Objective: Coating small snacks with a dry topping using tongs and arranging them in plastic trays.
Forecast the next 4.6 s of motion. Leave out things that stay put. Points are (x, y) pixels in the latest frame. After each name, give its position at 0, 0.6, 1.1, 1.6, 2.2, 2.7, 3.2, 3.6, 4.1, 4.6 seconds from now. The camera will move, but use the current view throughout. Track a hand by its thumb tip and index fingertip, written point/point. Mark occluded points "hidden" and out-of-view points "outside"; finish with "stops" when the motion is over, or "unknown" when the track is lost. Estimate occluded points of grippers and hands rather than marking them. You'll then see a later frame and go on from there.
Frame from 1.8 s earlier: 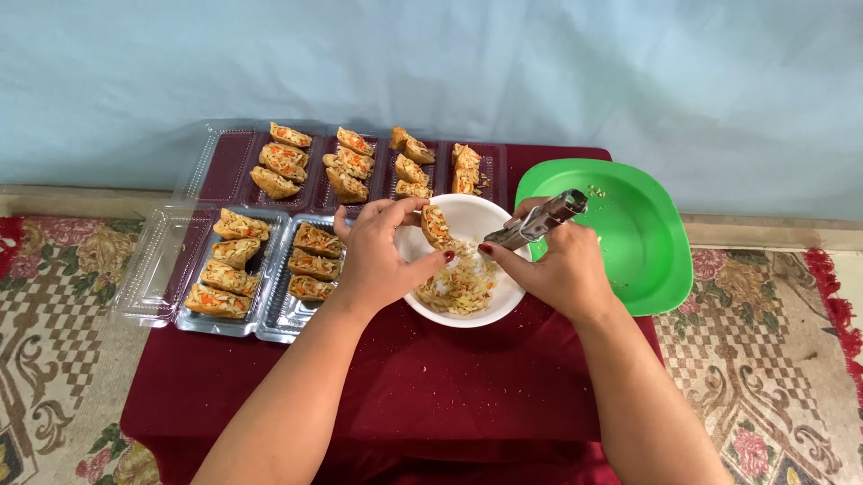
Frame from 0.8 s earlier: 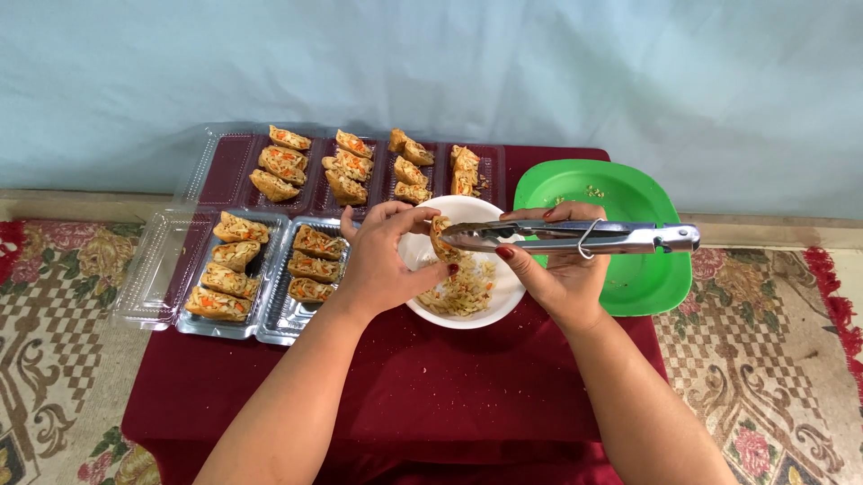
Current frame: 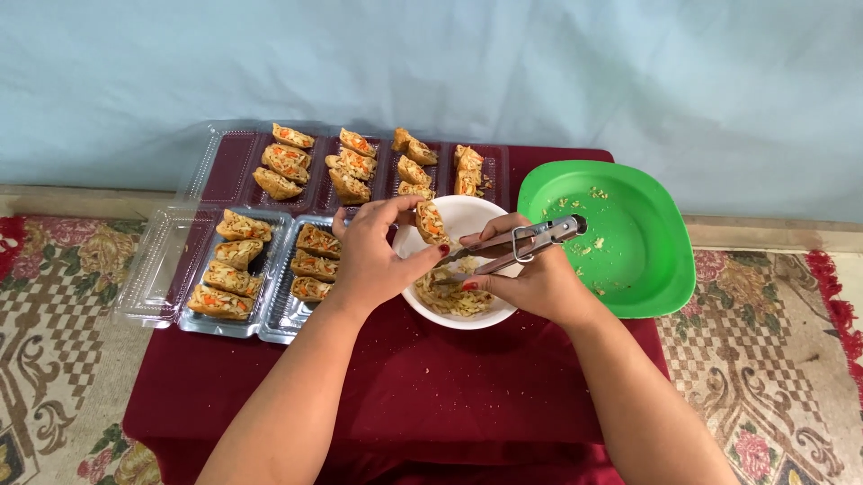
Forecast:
metal tongs: (515, 247) (602, 223) (587, 230) (536, 250) (548, 236) (556, 236) (562, 227) (535, 238) (533, 237) (598, 232)
stuffed fried tofu snack: (430, 222) (441, 232) (445, 238) (441, 236) (439, 232) (440, 233) (441, 235) (437, 228) (440, 230) (444, 236)
left hand: (445, 255)/(421, 205) (454, 263)/(434, 215) (452, 272)/(438, 219) (452, 269)/(438, 218) (453, 264)/(437, 214) (450, 265)/(436, 215) (450, 265)/(434, 216) (449, 261)/(427, 210) (453, 265)/(430, 209) (453, 271)/(437, 217)
right hand: (460, 286)/(482, 246) (532, 242)/(580, 208) (519, 252)/(568, 210) (494, 301)/(500, 258) (495, 271)/(517, 226) (492, 276)/(515, 233) (506, 255)/(537, 213) (486, 261)/(510, 227) (482, 259)/(503, 230) (530, 246)/(583, 216)

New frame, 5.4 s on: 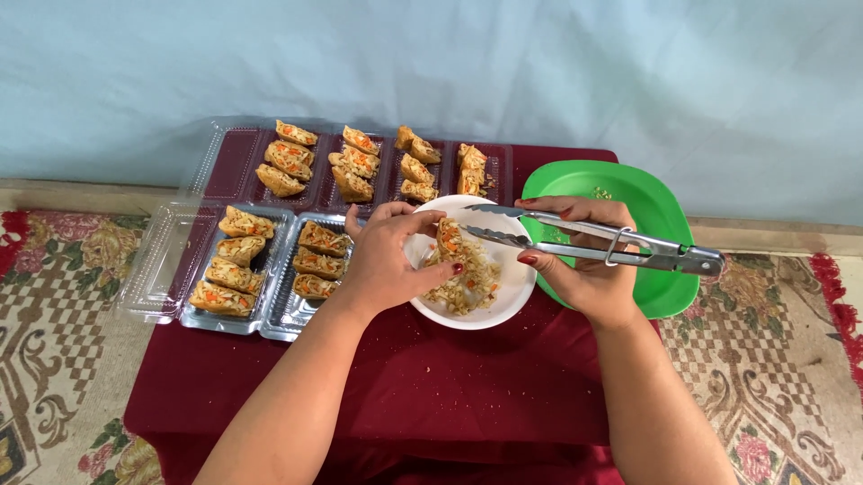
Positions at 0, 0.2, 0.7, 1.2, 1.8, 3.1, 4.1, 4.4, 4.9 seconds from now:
metal tongs: (591, 241) (562, 252) (570, 247) (562, 255) (568, 251) (626, 212) (592, 229) (586, 247) (585, 246)
right hand: (514, 255)/(567, 219) (494, 262)/(541, 227) (499, 260)/(543, 223) (493, 270)/(536, 235) (497, 257)/(545, 226) (551, 232)/(605, 190) (536, 235)/(577, 214) (526, 259)/(571, 231) (531, 258)/(576, 228)

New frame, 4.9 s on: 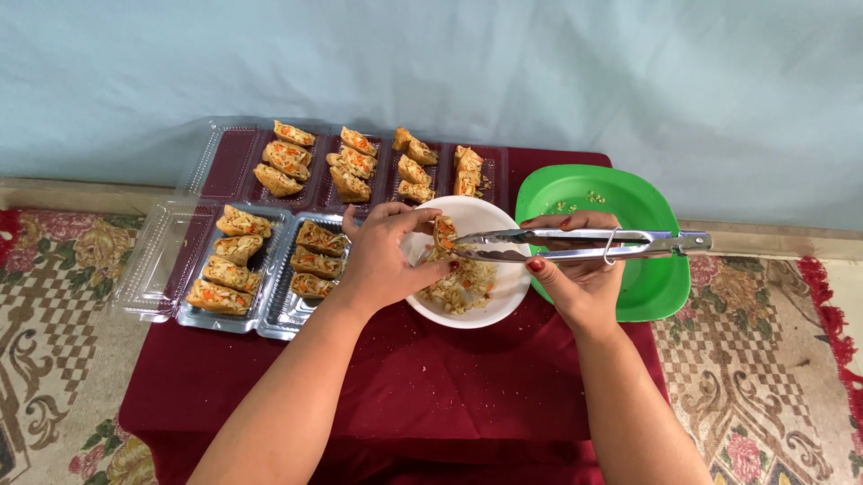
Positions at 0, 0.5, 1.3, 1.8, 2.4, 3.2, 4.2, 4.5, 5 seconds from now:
metal tongs: (580, 245) (570, 249) (530, 263) (514, 250) (595, 229) (597, 236) (551, 247) (546, 250) (545, 253)
stuffed fried tofu snack: (444, 236) (437, 228) (435, 224) (436, 224) (439, 229) (441, 231) (425, 213) (420, 207) (416, 219)
left hand: (455, 270)/(435, 216) (449, 258)/(430, 206) (445, 257)/(427, 205) (444, 254)/(428, 205) (453, 265)/(431, 213) (452, 265)/(434, 214) (435, 250)/(420, 187) (425, 226)/(415, 179) (424, 226)/(416, 196)
right hand: (527, 257)/(571, 228) (511, 266)/(550, 232) (482, 279)/(509, 250) (459, 264)/(494, 238) (532, 234)/(577, 218) (539, 232)/(589, 218) (490, 263)/(531, 226) (483, 269)/(524, 235) (484, 271)/(523, 236)

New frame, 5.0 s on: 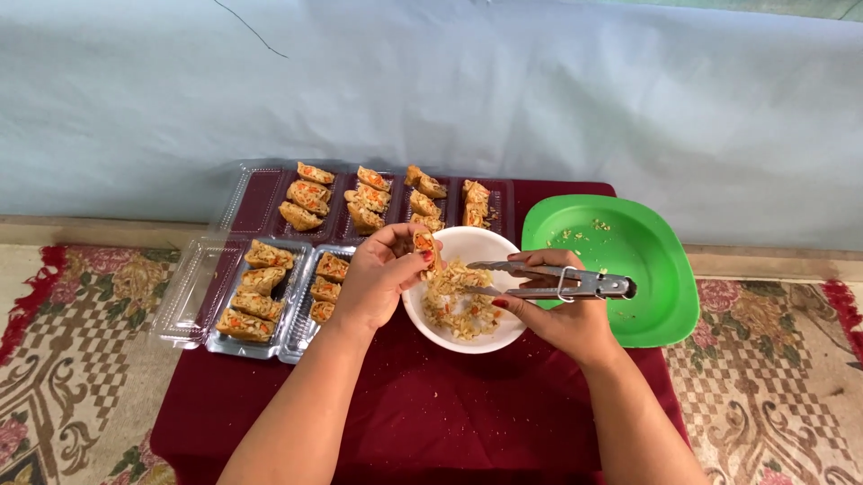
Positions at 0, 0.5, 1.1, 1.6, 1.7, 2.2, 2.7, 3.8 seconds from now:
metal tongs: (549, 282) (552, 286) (551, 277) (528, 307) (524, 306) (520, 282) (549, 282) (510, 295)
left hand: (433, 257)/(426, 230) (434, 265)/(434, 228) (421, 253)/(428, 226) (423, 256)/(422, 235) (424, 258)/(423, 237) (427, 269)/(416, 239) (435, 276)/(418, 246) (437, 271)/(419, 245)
right hand: (491, 299)/(527, 266) (499, 311)/(526, 273) (568, 275)/(589, 245) (564, 321)/(545, 281) (552, 316)/(529, 289) (525, 286)/(512, 278) (523, 284)/(534, 278) (498, 294)/(529, 304)

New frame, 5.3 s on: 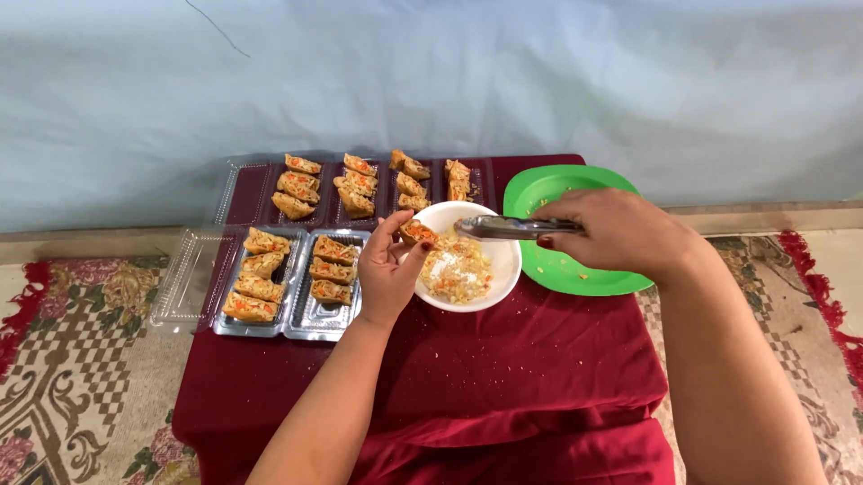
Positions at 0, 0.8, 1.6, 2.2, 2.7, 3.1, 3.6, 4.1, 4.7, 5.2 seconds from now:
metal tongs: (546, 228) (525, 220) (546, 226) (560, 220) (546, 223) (543, 227) (562, 226) (548, 223) (548, 254) (508, 256)
stuffed fried tofu snack: (417, 233) (426, 234) (436, 245) (437, 245) (437, 245) (436, 247) (435, 246) (434, 247) (441, 241) (437, 238)
left hand: (430, 245)/(409, 214) (434, 251)/(420, 216) (440, 260)/(432, 237) (441, 260)/(430, 241) (441, 260)/(432, 240) (439, 261)/(432, 240) (439, 259)/(435, 239) (439, 260)/(434, 238) (438, 254)/(438, 237) (434, 257)/(423, 222)
right hand: (549, 240)/(531, 224) (519, 233)/(505, 212) (530, 243)/(527, 221) (553, 239)/(546, 211) (537, 237)/(528, 214) (532, 243)/(524, 219) (555, 237)/(545, 213) (540, 236)/(529, 218) (546, 273)/(547, 258) (506, 272)/(504, 251)

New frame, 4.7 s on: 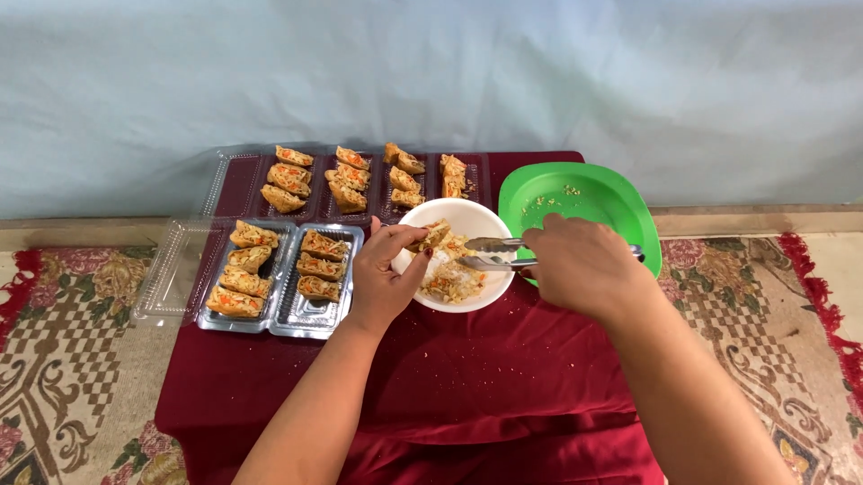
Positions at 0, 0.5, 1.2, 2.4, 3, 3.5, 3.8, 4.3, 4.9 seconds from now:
metal tongs: (542, 253) (502, 254) (563, 229) (511, 246) (526, 267) (500, 249) (500, 266) (499, 249) (536, 229)
left hand: (428, 251)/(428, 234) (424, 254)/(414, 218) (428, 254)/(418, 223) stops
right hand: (539, 273)/(540, 257) (499, 270)/(498, 249) (561, 243)/(553, 222) (516, 264)/(513, 255) (534, 277)/(529, 265) (509, 260)/(494, 252) (500, 281)/(496, 269) (503, 267)/(497, 257) (545, 231)/(540, 237)

